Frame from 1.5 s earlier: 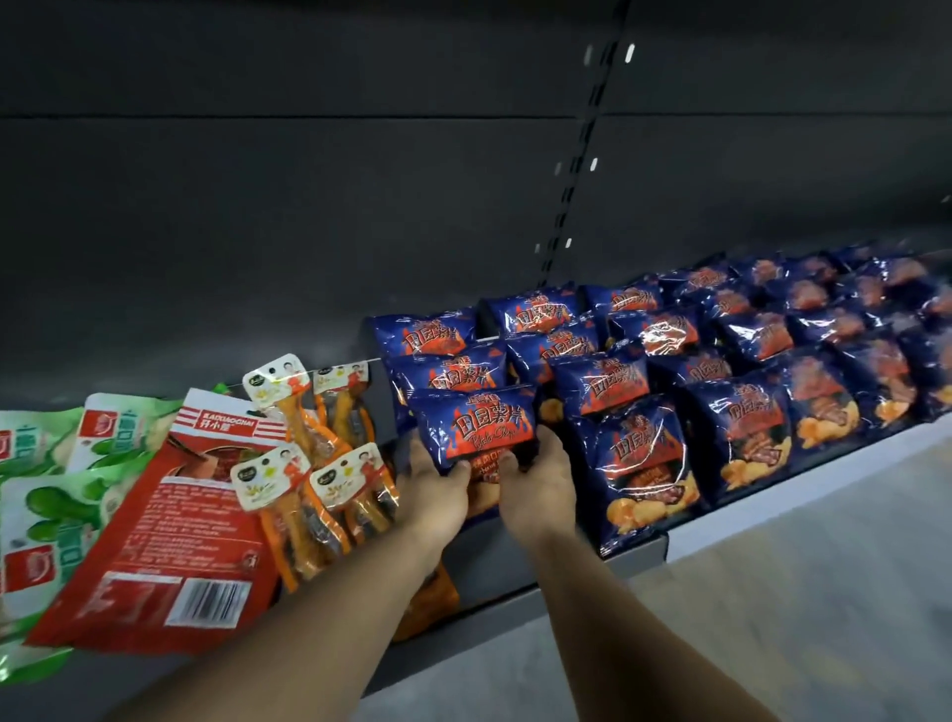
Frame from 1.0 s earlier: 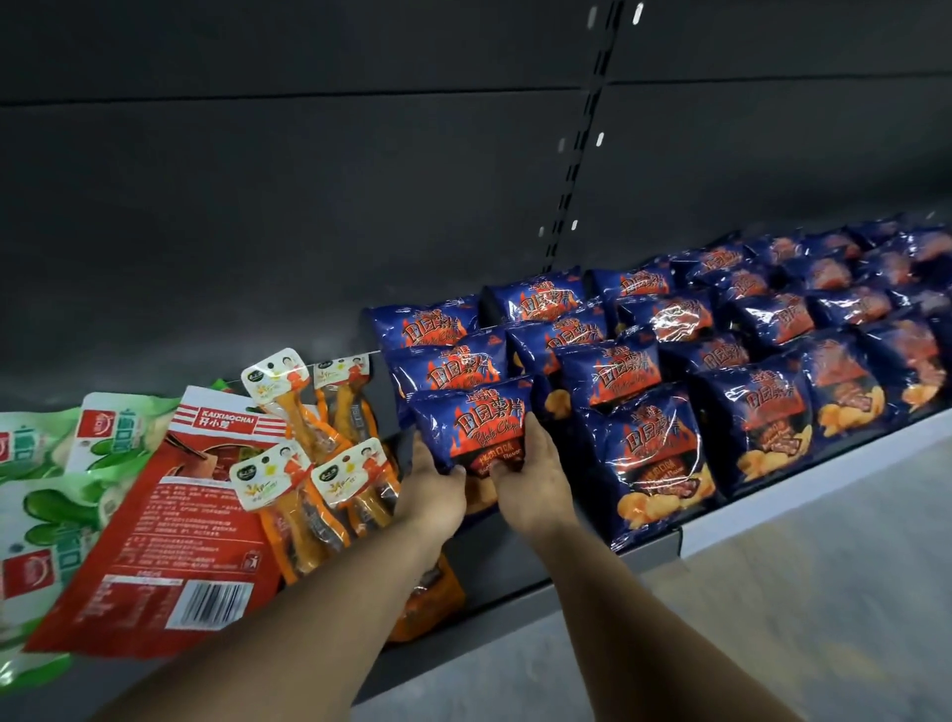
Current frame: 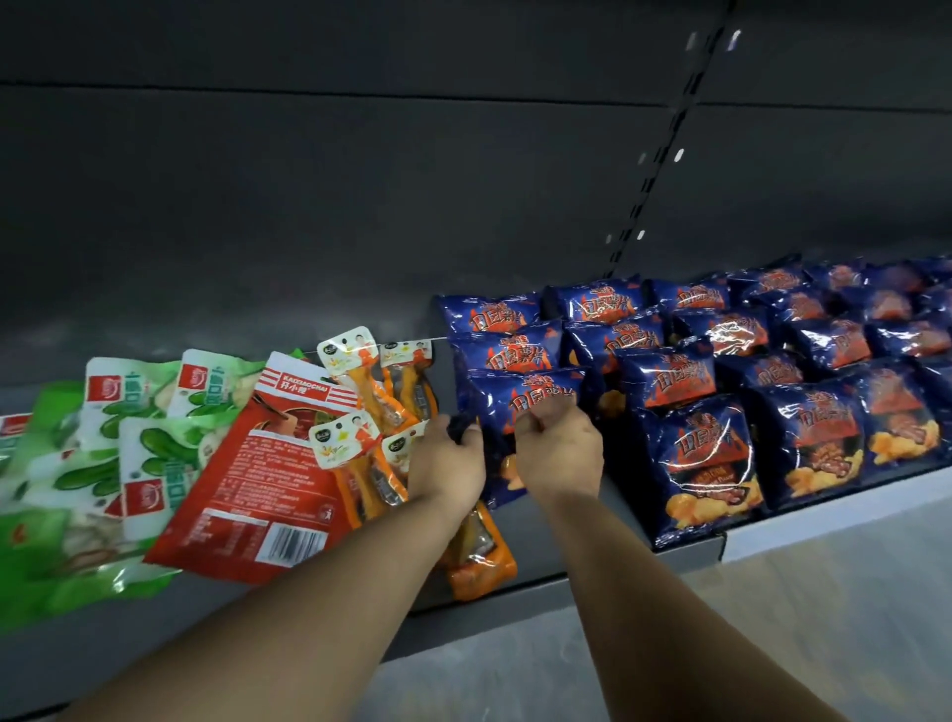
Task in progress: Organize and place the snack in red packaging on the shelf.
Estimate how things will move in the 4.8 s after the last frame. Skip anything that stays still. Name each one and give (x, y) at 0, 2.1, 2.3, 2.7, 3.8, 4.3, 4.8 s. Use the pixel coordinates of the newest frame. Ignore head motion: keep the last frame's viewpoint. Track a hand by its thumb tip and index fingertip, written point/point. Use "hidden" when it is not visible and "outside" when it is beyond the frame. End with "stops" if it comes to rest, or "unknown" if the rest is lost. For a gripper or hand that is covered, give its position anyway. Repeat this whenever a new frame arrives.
blue chip bag: hidden outside outside outside (50, 433) (182, 471) (216, 461)
left hand: (468, 419)/(451, 415) outside outside outside outside (18, 437)/(104, 444) (192, 432)/(203, 441)
right hand: (527, 408)/(528, 415) outside outside outside (44, 450)/(76, 434) (176, 490)/(192, 477) (226, 469)/(256, 469)

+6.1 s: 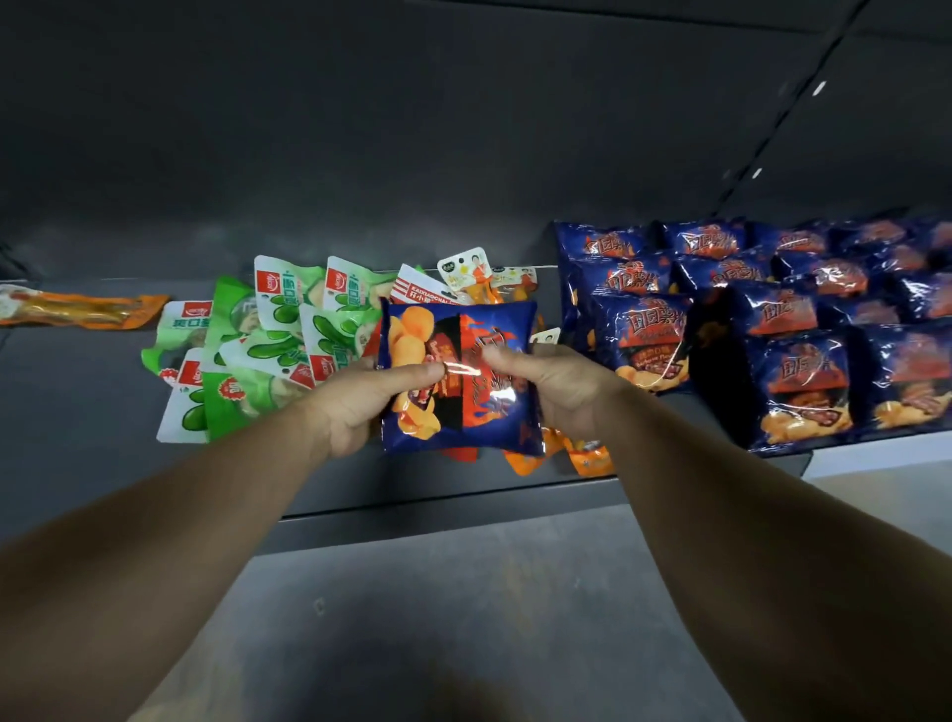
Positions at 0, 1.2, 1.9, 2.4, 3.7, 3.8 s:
blue chip bag: (460, 375) (653, 397) (651, 395) (655, 391) stops
left hand: (459, 377)/(446, 359) (699, 348)/(646, 354) (675, 384)/(632, 366) (667, 370)/(618, 354) (654, 360)/(602, 342) (646, 358)/(588, 340)
right hand: (479, 354)/(469, 357) (684, 383)/(667, 379) (712, 367)/(707, 369) (722, 373)/(725, 361) (734, 350)/(739, 344) (724, 339)/(717, 341)

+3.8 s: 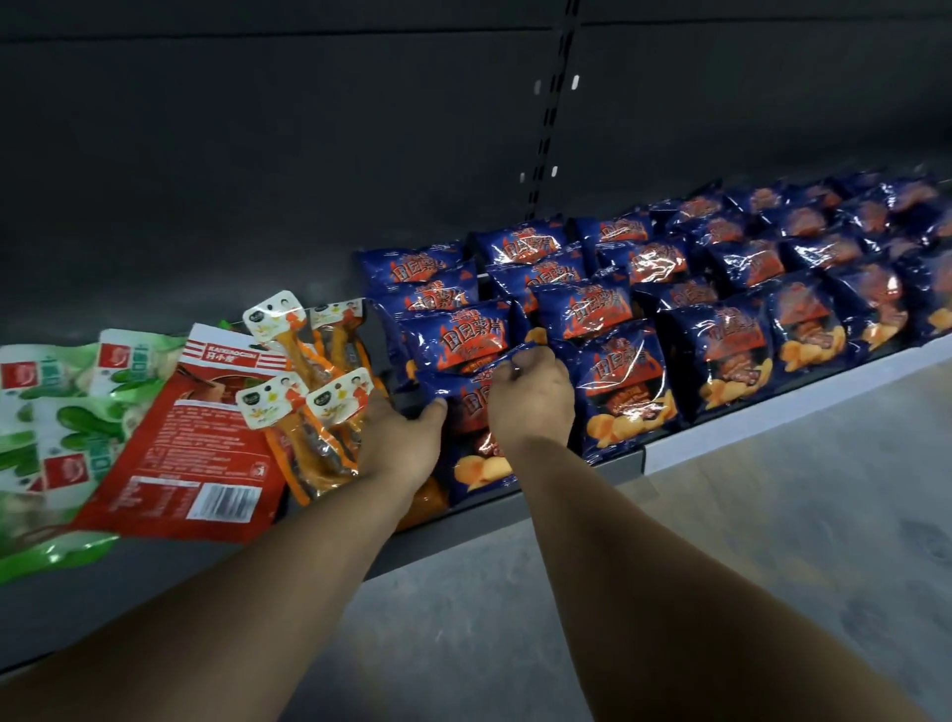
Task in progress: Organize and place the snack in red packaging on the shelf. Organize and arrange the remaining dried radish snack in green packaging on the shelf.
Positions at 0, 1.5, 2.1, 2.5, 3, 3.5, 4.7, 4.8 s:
blue chip bag: (476, 420) (509, 419) stops
bunch of green dried radish packets: (67, 432) (67, 432) (104, 447) (89, 445) (83, 441) (94, 452) (42, 470) (2, 483)
red snack pouch: (193, 439) (165, 459) (131, 452) (91, 442) (105, 440) (171, 432) (170, 443) (140, 451)
orange snack packet with white top: (295, 341) (295, 341) (295, 341) (295, 341) (295, 341) (295, 341) (238, 354) (207, 369)
left hand: (434, 390)/(384, 378) outside outside outside outside outside outside outside
right hand: (508, 356)/(510, 357) (144, 418)/(172, 433) (3, 475)/(36, 487) (15, 482)/(46, 493) (56, 467)/(97, 476) (7, 450)/(88, 409) outside/(85, 406) outside/(45, 418)

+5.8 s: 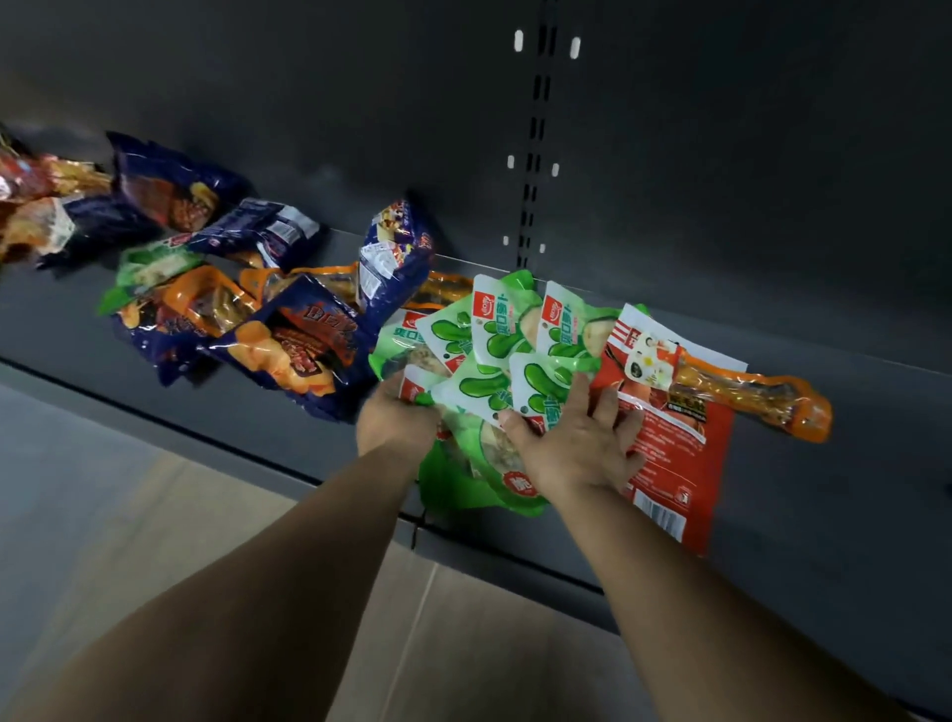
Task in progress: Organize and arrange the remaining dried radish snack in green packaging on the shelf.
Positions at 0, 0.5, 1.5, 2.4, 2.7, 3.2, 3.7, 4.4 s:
orange snack packet with white top: outside outside outside outside outside (887, 528) (774, 485) (749, 476)
orange snack packet with white top: hidden hidden outside outside outside outside (876, 509) (840, 501)
left hand: (435, 403)/(426, 377) (448, 377)/(416, 336) outside outside outside (949, 603)/(915, 540) (824, 551)/(802, 493) (807, 551)/(791, 492)
right hand: (507, 405)/(589, 363) (543, 400)/(606, 371) outside outside outside outside (864, 505)/(890, 455) (835, 494)/(867, 450)

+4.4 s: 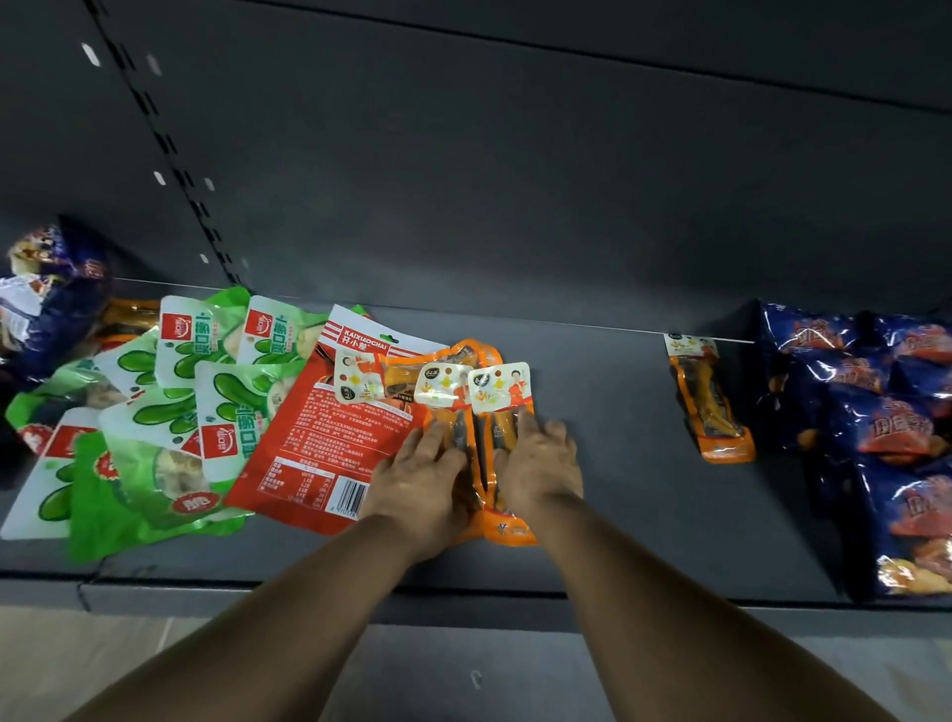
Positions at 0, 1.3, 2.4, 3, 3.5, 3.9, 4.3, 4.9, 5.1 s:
blue chip bag: outside outside outside outside outside outside outside (269, 309) (338, 314)
orange snack packet with white top: (451, 441) (470, 439) stops
orange snack packet with white top: (506, 444) (526, 431) (507, 421) stops
left hand: (475, 492)/(471, 446) (463, 461)/(450, 408) (200, 462)/(169, 428) (119, 475)/(82, 459) outside outside outside (223, 345)/(221, 333) (300, 348)/(311, 340)
right hand: (498, 439)/(525, 397) (490, 424)/(525, 400) (348, 439)/(393, 415) (202, 460)/(251, 403) (197, 462)/(246, 396) (201, 468)/(247, 402) (198, 466)/(250, 400) (256, 379)/(320, 353) (309, 365)/(341, 347)

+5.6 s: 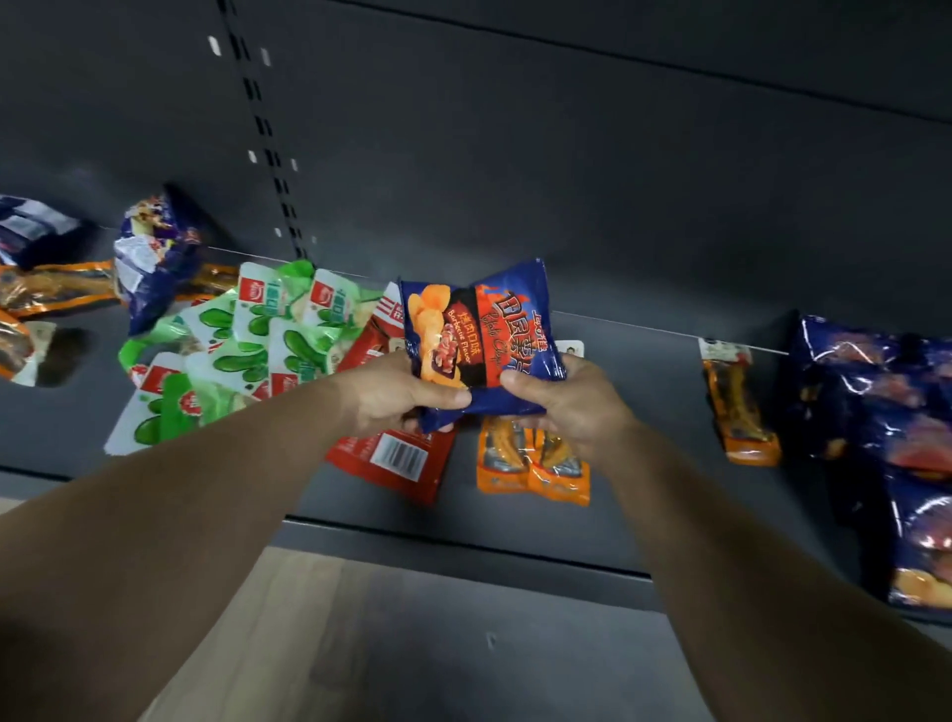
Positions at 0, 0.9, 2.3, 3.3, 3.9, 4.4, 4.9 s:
blue chip bag: (480, 339) (577, 438) (605, 428) (546, 412) (594, 385) (708, 420) (726, 402)
orange snack packet with white top: (738, 402) (738, 402) (737, 400) (551, 337) (558, 352) (565, 364) (565, 364)
left hand: (469, 402)/(469, 384) (540, 416)/(514, 367) (601, 442)/(583, 409) (562, 430)/(528, 405) (606, 398)/(574, 382) (699, 455)/(670, 434) (703, 450)/(668, 397)
right hand: (494, 373)/(507, 362) (594, 464)/(600, 439) (701, 438)/(744, 401) (574, 442)/(571, 411) (621, 391)/(618, 407) (722, 438)/(723, 438) (778, 416)/(759, 415)

